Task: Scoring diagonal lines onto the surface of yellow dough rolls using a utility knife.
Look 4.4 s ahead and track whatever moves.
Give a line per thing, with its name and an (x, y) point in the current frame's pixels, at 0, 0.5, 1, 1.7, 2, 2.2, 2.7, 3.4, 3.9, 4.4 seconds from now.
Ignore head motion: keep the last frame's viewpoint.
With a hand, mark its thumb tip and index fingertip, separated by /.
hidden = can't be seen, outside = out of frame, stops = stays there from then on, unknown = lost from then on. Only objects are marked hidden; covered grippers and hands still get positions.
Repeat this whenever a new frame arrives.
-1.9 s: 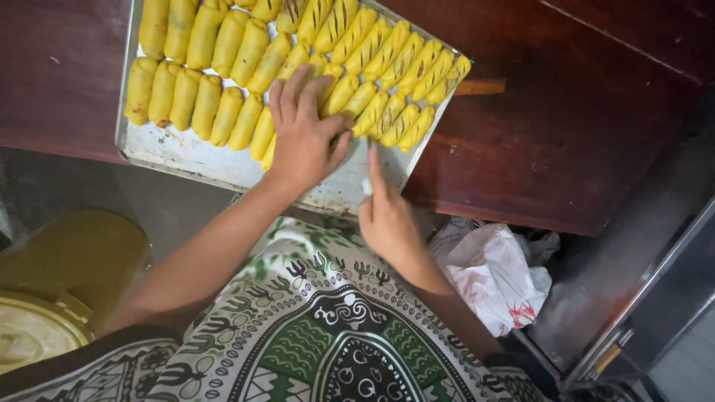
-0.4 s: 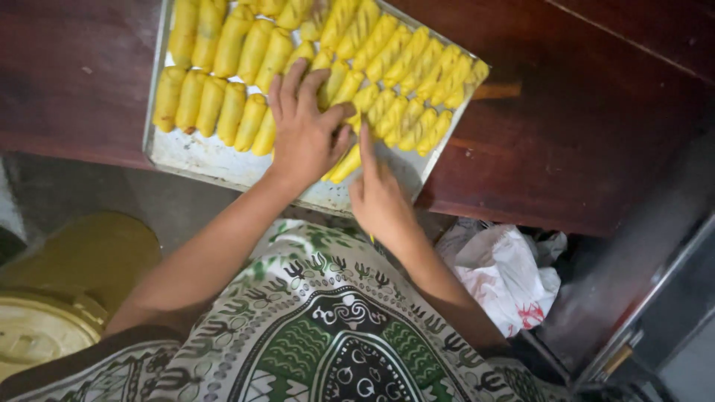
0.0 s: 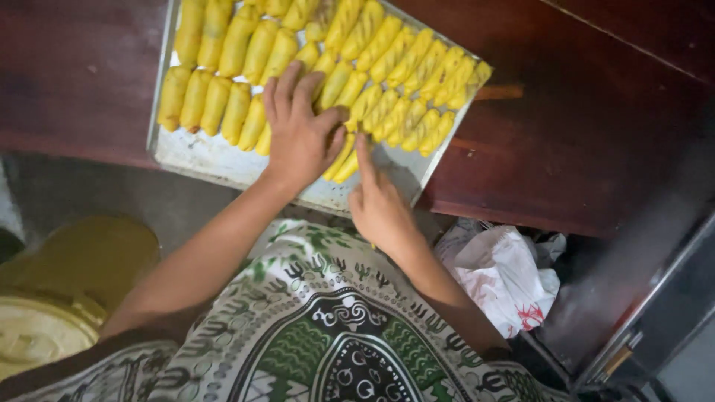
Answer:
yellow utility knife: (366, 184) (373, 180) (372, 177) (365, 170) (364, 168) (358, 151) (357, 178) (352, 135) (354, 174) (348, 153)
left hand: (341, 131)/(341, 114) (339, 129)/(337, 113) (336, 128)/(335, 111) (328, 124)/(327, 105) (325, 126)/(324, 104) (325, 128)/(322, 108) (321, 126)/(314, 113) (314, 119)/(313, 104) (310, 119)/(307, 103) (308, 115)/(302, 104)
right hand: (360, 183)/(371, 127) (365, 185)/(373, 129) (364, 179)/(369, 122) (357, 176)/(355, 117) (357, 167)/(357, 110) (350, 157)/(349, 96) (351, 179)/(347, 120) (344, 141)/(345, 79) (347, 172)/(342, 111) (341, 156)/(336, 93)

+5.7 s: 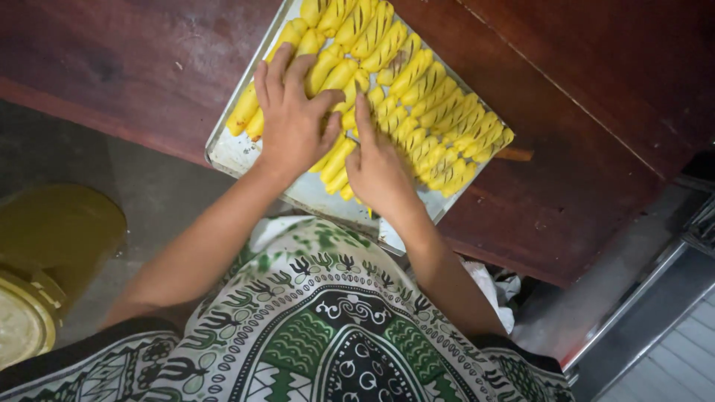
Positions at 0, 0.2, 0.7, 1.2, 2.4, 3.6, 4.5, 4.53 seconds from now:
yellow utility knife: (364, 148) (362, 169) (356, 166) (356, 163) (347, 162) (334, 136) (328, 151) (328, 156)
left hand: (336, 116)/(338, 101) (333, 116)/(333, 100) (328, 112)/(321, 106) (322, 115)/(320, 95) (311, 106)/(306, 90) (304, 100)/(298, 85) (287, 92)/(279, 77) (287, 92)/(278, 76)
right hand: (356, 155)/(369, 96) (354, 173)/(361, 116) (350, 170)/(357, 113) (349, 163)/(354, 103) (339, 164)/(341, 102) (327, 144)/(329, 75) (322, 152)/(320, 86) (320, 154)/(317, 87)

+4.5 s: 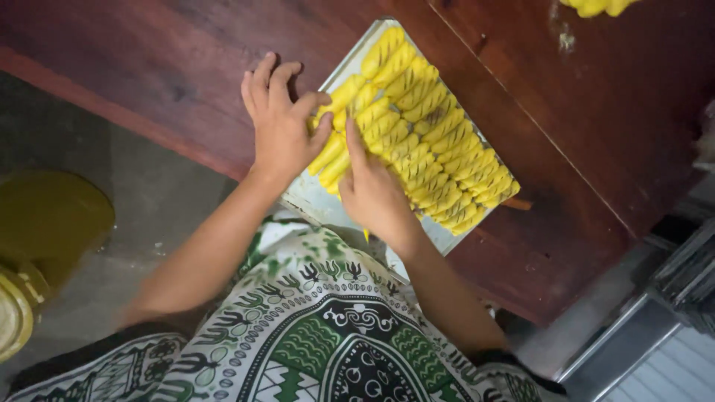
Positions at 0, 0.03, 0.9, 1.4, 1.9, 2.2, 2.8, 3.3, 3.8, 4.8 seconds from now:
yellow utility knife: (356, 174) (356, 179) (367, 209) (454, 251) (424, 233) (424, 238) (424, 264) (429, 261) (428, 252) (423, 253)
left hand: (326, 118)/(322, 104) (326, 117)/(322, 103) (318, 117)/(318, 108) (351, 158)/(353, 142) (414, 216)/(421, 205) (418, 214)/(422, 204) (418, 213)/(421, 203) (415, 210)/(418, 202) (413, 209)/(417, 198) (409, 204)/(411, 196)
right hand: (350, 175)/(359, 117) (348, 176)/(357, 117) (360, 213)/(368, 153) (446, 252)/(472, 215) (416, 230)/(443, 201) (413, 238)/(440, 209) (411, 263)/(437, 233) (416, 261)/(441, 227) (419, 249)/(444, 213) (415, 251)/(436, 213)

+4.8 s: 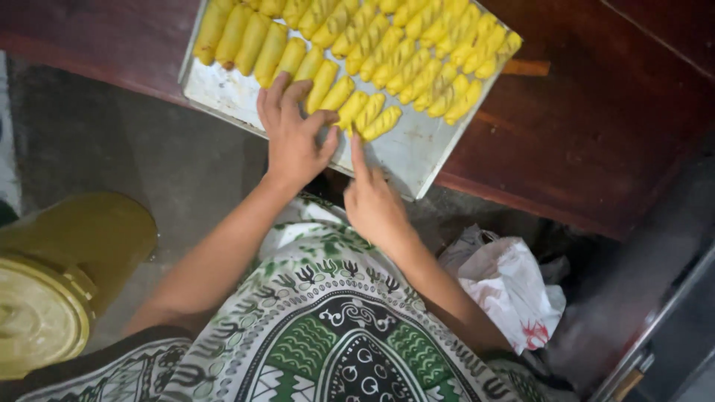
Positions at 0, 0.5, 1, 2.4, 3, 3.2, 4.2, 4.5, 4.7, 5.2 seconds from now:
yellow utility knife: (361, 184) (355, 180) (353, 147) (347, 172) (339, 173) (341, 150) (332, 174) (320, 132) (324, 159) (313, 153)
left hand: (334, 132)/(331, 120) (329, 134)/(324, 125) (324, 129)/(323, 109) (312, 120)/(306, 106) (304, 120)/(296, 111) (302, 118)/(296, 106) (291, 119)/(285, 107) (290, 114)/(284, 96) (289, 113)/(279, 95) (282, 115)/(274, 104)
right hand: (353, 184)/(363, 132) (345, 183)/(350, 128) (344, 151)/(354, 95) (340, 175)/(339, 120) (331, 176)/(330, 119) (334, 151)/(329, 91) (327, 173)/(319, 115) (314, 141)/(309, 81) (319, 165)/(307, 106) (311, 163)/(301, 102)

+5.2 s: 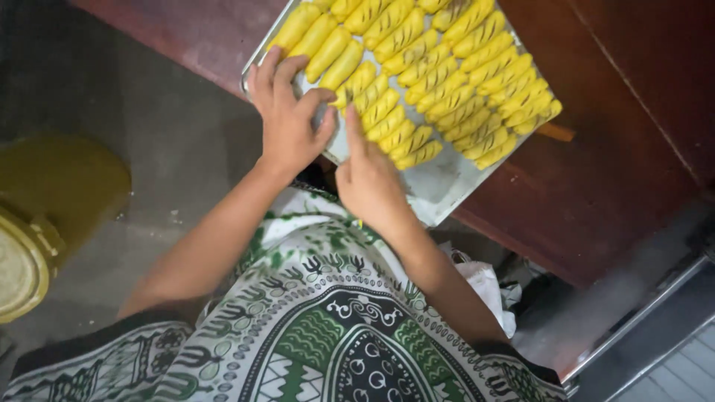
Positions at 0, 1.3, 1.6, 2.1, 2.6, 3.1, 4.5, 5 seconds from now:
yellow utility knife: (354, 160) (356, 172) (350, 127) (347, 159) (349, 131) (340, 137) (338, 154) (348, 108)
left hand: (330, 113)/(328, 101) (311, 101)/(311, 92) (314, 95)/(314, 73) (316, 95)/(309, 84) (308, 96)/(308, 76) (314, 96)/(306, 82) (308, 86)/(300, 74) (246, 94)/(237, 72)
right hand: (347, 168)/(359, 108) (347, 176)/(350, 115) (343, 136)/(352, 72) (340, 162)/(345, 97) (343, 138)/(352, 73) (333, 147)/(343, 80) (330, 158)/(333, 94) (343, 119)/(351, 41)

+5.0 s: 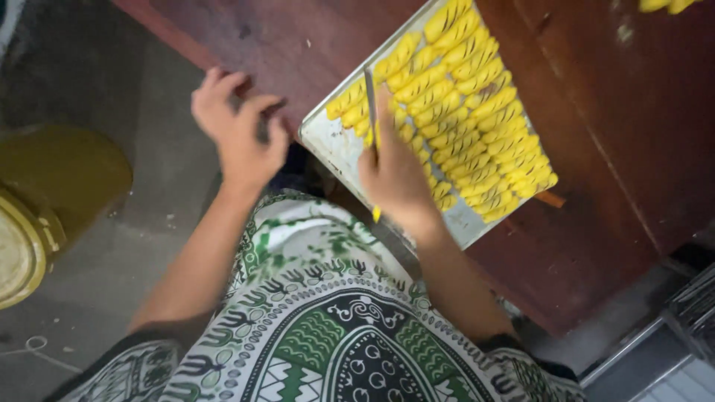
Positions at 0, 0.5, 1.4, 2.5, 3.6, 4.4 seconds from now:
yellow utility knife: (373, 143) (396, 77) (421, 169) (368, 209) (362, 186) (319, 97)
left hand: (279, 122)/(275, 103) (256, 137)/(249, 122) (278, 93)/(274, 79) (355, 126)/(352, 115) (345, 136)/(341, 123) (234, 117)/(231, 96)
right hand: (367, 152)/(383, 87) (389, 84)/(405, 19) (411, 180)/(438, 131) (361, 212)/(379, 169) (353, 191)/(371, 144) (311, 101)/(319, 73)

